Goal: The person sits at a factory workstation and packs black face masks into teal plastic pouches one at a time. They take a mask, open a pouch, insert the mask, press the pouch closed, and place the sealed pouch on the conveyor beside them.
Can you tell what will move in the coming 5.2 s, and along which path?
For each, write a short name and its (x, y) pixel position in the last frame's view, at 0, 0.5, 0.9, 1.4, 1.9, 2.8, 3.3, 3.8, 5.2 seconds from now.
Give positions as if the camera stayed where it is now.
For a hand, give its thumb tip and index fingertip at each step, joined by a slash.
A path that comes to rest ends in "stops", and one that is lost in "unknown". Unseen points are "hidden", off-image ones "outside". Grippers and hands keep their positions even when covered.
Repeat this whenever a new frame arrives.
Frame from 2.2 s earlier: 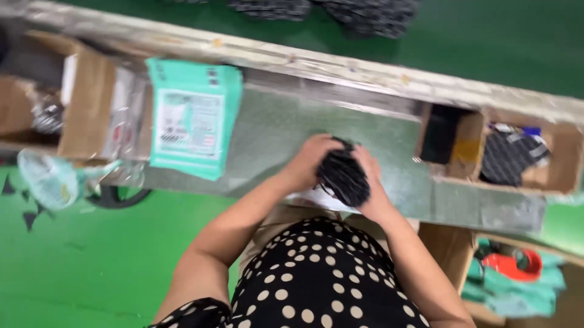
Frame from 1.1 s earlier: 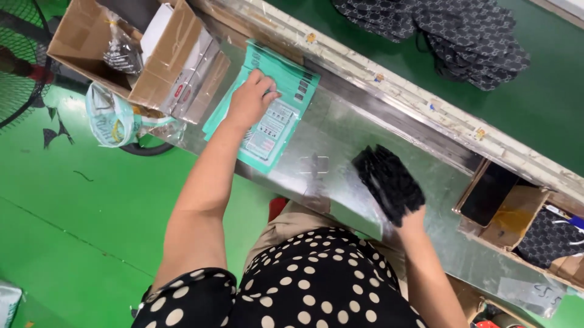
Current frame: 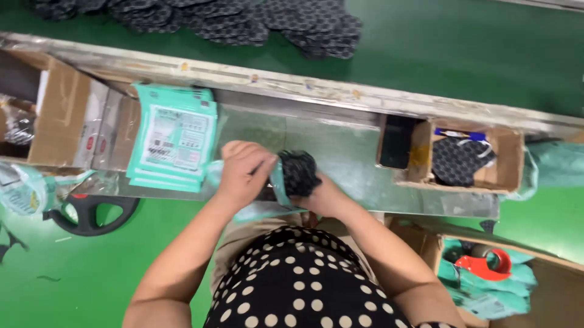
stack of black patterned masks: (294, 173) (265, 187) (289, 210) (307, 197) (304, 191) hidden hidden hidden hidden
teal plastic pouch: (255, 187) (267, 180) (294, 203) (310, 192) (306, 187) hidden hidden hidden hidden
stack of black patterned masks: (315, 26) (315, 26) (315, 26) (315, 26) (315, 26) (315, 26) (315, 26) (315, 26) (300, 129)
left hand: (272, 163)/(270, 162) (258, 164)/(256, 164) (295, 191)/(295, 184) (308, 185)/(310, 177) (299, 180)/(306, 174) (104, 196)/(105, 202) (121, 185)/(125, 183) (126, 186)/(128, 185) (279, 155)/(290, 154)
right hand: (295, 201)/(291, 186) (287, 207)/(279, 190) (299, 186)/(297, 183) (315, 188)/(316, 171) (315, 182)/(312, 174) (411, 208)/(388, 208) (431, 212)/(418, 203) (435, 219)/(422, 211) (333, 139)/(354, 100)

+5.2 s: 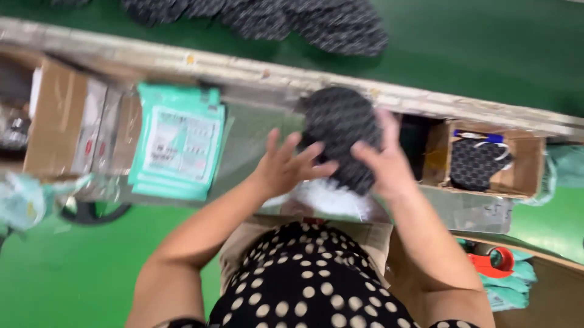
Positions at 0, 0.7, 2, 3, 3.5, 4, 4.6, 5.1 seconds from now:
stack of black patterned masks: (339, 137) (308, 176) (334, 178) (302, 197) (310, 195) (559, 104) hidden hidden
teal plastic pouch: (179, 138) (179, 138) (203, 136) (289, 187) (309, 193) (548, 87) outside hidden
stack of black patterned masks: (339, 25) (339, 25) (339, 25) (339, 25) (339, 25) (339, 25) (421, 194) (325, 179)
left hand: (307, 158)/(320, 159) (295, 173)/(294, 136) (226, 122)/(213, 119) (308, 160)/(312, 158) (321, 171)/(319, 164) (375, 68)/(374, 35) (384, 164)/(419, 162) (310, 178)/(312, 141)
right hand: (367, 145)/(392, 104) (315, 191)/(309, 169) (335, 182)/(331, 166) (311, 192)/(306, 183) (324, 172)/(323, 163) (464, 152)/(452, 140) (401, 171)/(432, 157) (327, 178)/(339, 156)

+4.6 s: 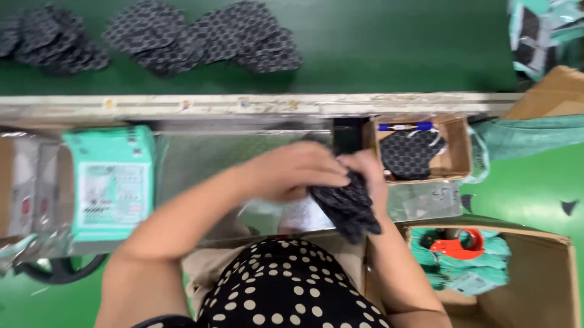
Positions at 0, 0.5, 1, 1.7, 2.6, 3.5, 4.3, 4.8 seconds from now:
stack of black patterned masks: (347, 202) (274, 205) (290, 194) (297, 172) (239, 220) (246, 229) (294, 159) (466, 25)
teal plastic pouch: (111, 182) (111, 182) (101, 219) (200, 197) (227, 218) (240, 226) (307, 160) (471, 24)
left hand: (309, 183)/(334, 173) (257, 210)/(249, 174) (112, 192)/(99, 186) (231, 222)/(236, 216) (237, 195)/(233, 191) (246, 199)/(242, 197) (235, 146)/(228, 137) (262, 69)/(259, 45)
right hand: (336, 179)/(354, 160) (276, 204)/(280, 179) (296, 207)/(290, 196) (281, 191)/(283, 180) (272, 217)/(270, 204) (270, 203)/(273, 195) (341, 167)/(336, 165) (331, 173)/(331, 161)

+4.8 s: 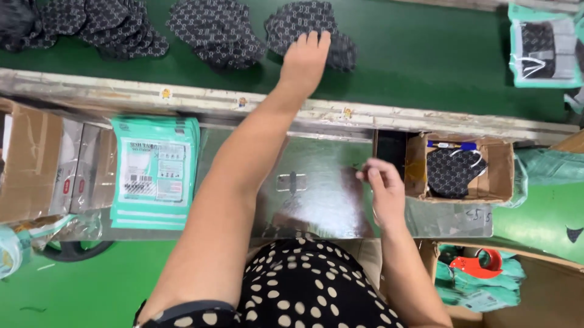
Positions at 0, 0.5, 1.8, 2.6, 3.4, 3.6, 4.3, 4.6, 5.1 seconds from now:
stack of black patterned masks: (310, 33) (307, 184) (333, 169) (293, 205) (285, 207) (296, 201) (298, 214) (290, 219) (296, 215)
teal plastic pouch: (153, 169) (153, 169) (246, 174) (254, 214) (275, 200) (289, 194) (289, 209) (291, 215) (294, 212)
left hand: (322, 64)/(326, 40) (297, 193)/(292, 150) (272, 202)/(276, 195) (287, 182)/(286, 184) (299, 177)/(296, 171) (290, 171)/(284, 156) (301, 190)/(299, 185) (301, 194)/(294, 188) (302, 193)/(300, 189)
right hand: (372, 172)/(372, 161) (316, 189)/(336, 152) (320, 182)/(320, 176) (295, 217)/(293, 208) (306, 207)/(301, 200) (316, 199)/(316, 192) (308, 191)/(306, 184) stops

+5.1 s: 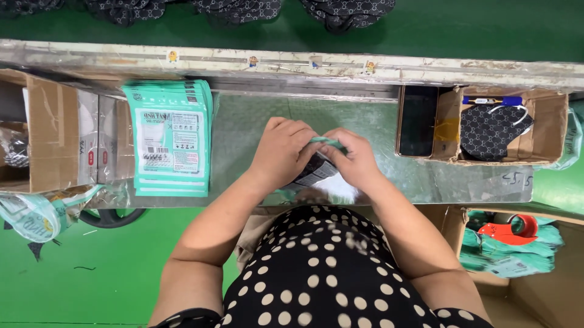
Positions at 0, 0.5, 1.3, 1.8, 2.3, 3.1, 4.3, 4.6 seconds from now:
stack of black patterned masks: (310, 169) (303, 177) (309, 162) (581, 24) hidden hidden hidden hidden
teal plastic pouch: (308, 166) (301, 172) (312, 161) (582, 19) hidden hidden hidden hidden
stack of black patterned masks: (347, 12) (347, 12) (347, 12) outside (328, 149) (343, 138) (307, 147) (299, 173)
teal plastic pouch: (171, 135) (171, 135) (171, 135) (171, 135) (171, 135) (153, 152) (274, 178) (290, 158)
left hand: (317, 147)/(314, 143) (316, 152)/(309, 146) (312, 132)/(309, 127) (326, 22)/(330, 10) (319, 173)/(305, 112) (182, 116)/(170, 111) (291, 133)/(290, 131) (304, 138)/(304, 134)
right hand: (323, 150)/(322, 143) (328, 160)/(328, 152) (345, 149)/(345, 147) (381, 143)/(384, 124) (321, 164)/(338, 117) (330, 156)/(333, 141) (318, 172)/(312, 161) (309, 175)/(305, 161)

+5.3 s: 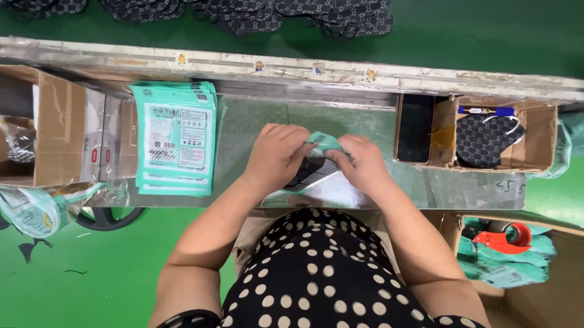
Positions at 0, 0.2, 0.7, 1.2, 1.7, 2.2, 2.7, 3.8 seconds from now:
teal plastic pouch: (308, 166) (312, 165) (453, 95) outside hidden hidden hidden hidden
stack of black patterned masks: (339, 16) (339, 16) (339, 16) outside (354, 144) (313, 171) (320, 146) (321, 140)
teal plastic pouch: (175, 137) (175, 137) (175, 137) (175, 137) (175, 137) (175, 137) (161, 145) (282, 162)
left hand: (310, 148)/(308, 142) (303, 138)/(300, 130) (255, 150)/(242, 123) (351, 31)/outside (328, 156)/(330, 121) (300, 159)/(301, 133) (188, 115)/(173, 104) (291, 130)/(291, 127)
right hand: (329, 157)/(330, 150) (349, 153)/(350, 149) (425, 100)/(421, 93) (324, 162)/(325, 149) (346, 145)/(352, 118) (314, 167)/(307, 141) (321, 164)/(318, 140) (315, 161)/(315, 147)

